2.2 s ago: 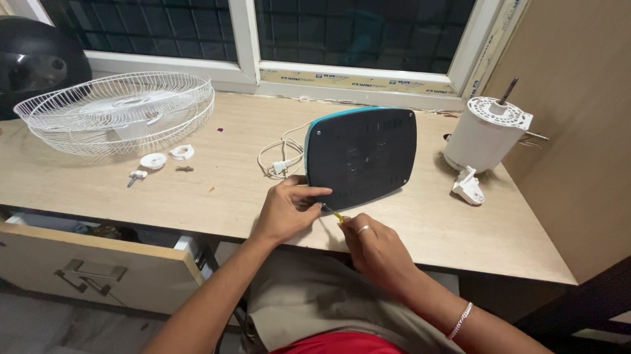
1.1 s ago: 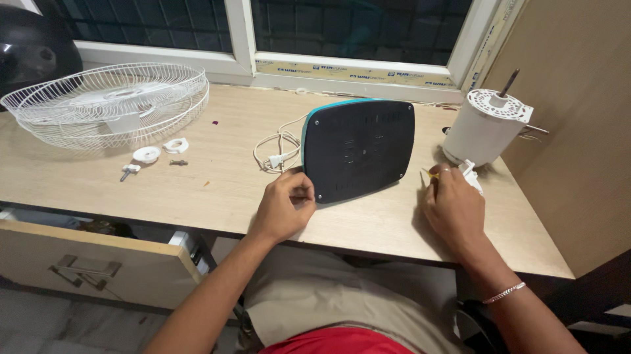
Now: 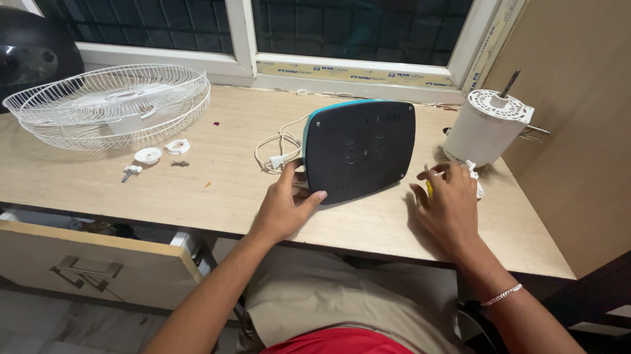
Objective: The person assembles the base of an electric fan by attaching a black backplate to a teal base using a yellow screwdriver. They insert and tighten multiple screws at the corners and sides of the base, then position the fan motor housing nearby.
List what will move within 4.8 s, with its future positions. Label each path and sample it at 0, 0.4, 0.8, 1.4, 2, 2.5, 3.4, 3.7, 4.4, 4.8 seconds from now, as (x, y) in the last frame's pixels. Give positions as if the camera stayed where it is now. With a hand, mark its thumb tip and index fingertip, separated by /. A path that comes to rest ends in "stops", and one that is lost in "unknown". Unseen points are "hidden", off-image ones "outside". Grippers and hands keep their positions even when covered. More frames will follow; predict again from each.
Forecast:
teal fan base with black backplate: (360, 150) (361, 152) (374, 150) (382, 154) (366, 150) (366, 149) (367, 147) (359, 150) (338, 147) (342, 145)
white power cord with plug: (278, 153) (278, 153) (278, 153) (278, 153) (278, 153) (278, 153) (238, 114) stops
left hand: (323, 194)/(306, 160) (331, 198)/(313, 160) (345, 212)/(339, 167) (341, 220)/(356, 181) (338, 215)/(340, 185) (320, 195)/(318, 170) (279, 129)/(260, 109) (348, 122)/(336, 114) (357, 123)/(340, 107) (350, 129)/(343, 106)
right hand: (411, 194)/(422, 180) (394, 186)/(408, 156) (447, 166)/(398, 159) (436, 166)/(413, 157) (420, 176)/(405, 175) (407, 183)/(403, 179) (398, 187)/(401, 183) (388, 197)/(396, 190) (461, 154)/(491, 139) (476, 139)/(543, 121)

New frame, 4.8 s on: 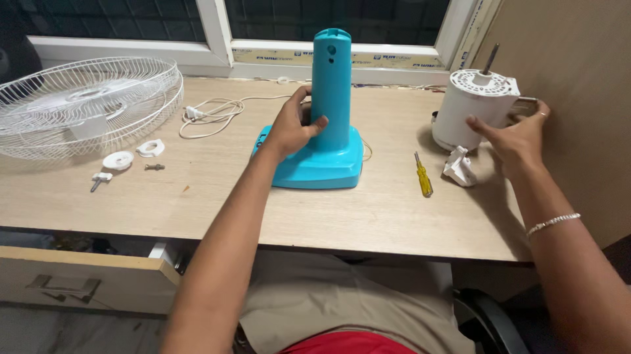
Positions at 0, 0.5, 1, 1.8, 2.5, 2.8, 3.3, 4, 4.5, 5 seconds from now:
teal fan base with black backplate: (323, 138) (323, 134) (320, 135) (321, 135) (319, 133) (302, 122) (284, 105) stops
white fan motor housing: (473, 109) (473, 105) (450, 93) (405, 108) (403, 110) (403, 111) (398, 109) (390, 112) stops
white plastic neck bracket: (458, 167) (458, 167) (458, 167) (458, 167) (458, 167) (458, 167) (458, 167) (458, 167) (455, 155) (456, 114)
left hand: (330, 120)/(322, 95) (338, 125)/(321, 100) (336, 126)/(320, 101) (337, 125)/(321, 102) (343, 132)/(314, 97) (323, 119)/(289, 85) (337, 101)/(298, 65) (390, 146)/(358, 90) (385, 143)/(361, 94) (395, 148)/(372, 102)
right hand: (465, 123)/(534, 100) (444, 118)/(512, 94) (418, 111)/(476, 75) (377, 116)/(427, 94) (373, 124)/(431, 96) (376, 133)/(431, 96) (376, 123)/(431, 105) (390, 155)/(415, 119) (439, 164)/(456, 139) (447, 135)/(470, 96)

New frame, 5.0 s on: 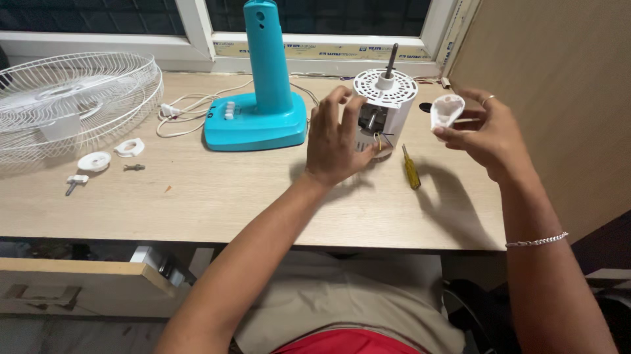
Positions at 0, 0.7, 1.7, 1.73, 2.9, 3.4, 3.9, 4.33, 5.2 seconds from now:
white fan motor housing: (381, 111) (377, 112) (383, 111) (383, 111) (379, 116) (381, 116) (381, 115) (380, 116) (367, 115)
white plastic neck bracket: (447, 111) (426, 105) (362, 125) (360, 126) (346, 140) (342, 136) (339, 138) (340, 140) (343, 144)
left hand: (384, 147)/(359, 99) (356, 128)/(344, 114) (342, 126)/(360, 116) (336, 122)/(358, 117) (335, 127)/(344, 143) (330, 129)/(334, 144) (327, 133)/(331, 146) (331, 142)/(333, 150) (334, 152)/(330, 158)
right hand: (437, 132)/(460, 92) (417, 125)/(434, 83) (375, 136)/(377, 110) (379, 133)/(381, 109) (387, 135)/(398, 102) (389, 131)/(396, 101) (389, 132)/(396, 100) (387, 133)/(395, 101) (374, 142)/(379, 106)

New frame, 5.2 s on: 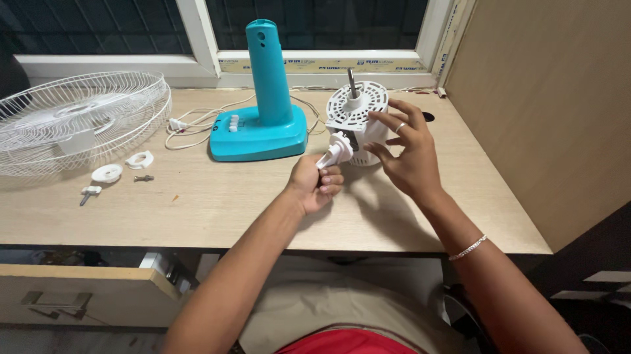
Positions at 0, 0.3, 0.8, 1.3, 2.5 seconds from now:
white fan motor housing: (358, 123) (364, 122) (372, 122) (374, 121) (368, 124)
left hand: (330, 158)/(325, 164) (327, 154)/(326, 161) (328, 146)/(333, 159) (327, 139)/(336, 156) (330, 139)/(340, 151)
right hand: (365, 149)/(368, 115) (371, 140)/(378, 111) (376, 136)/(387, 110) (380, 134)/(388, 110) (361, 159)/(379, 126)

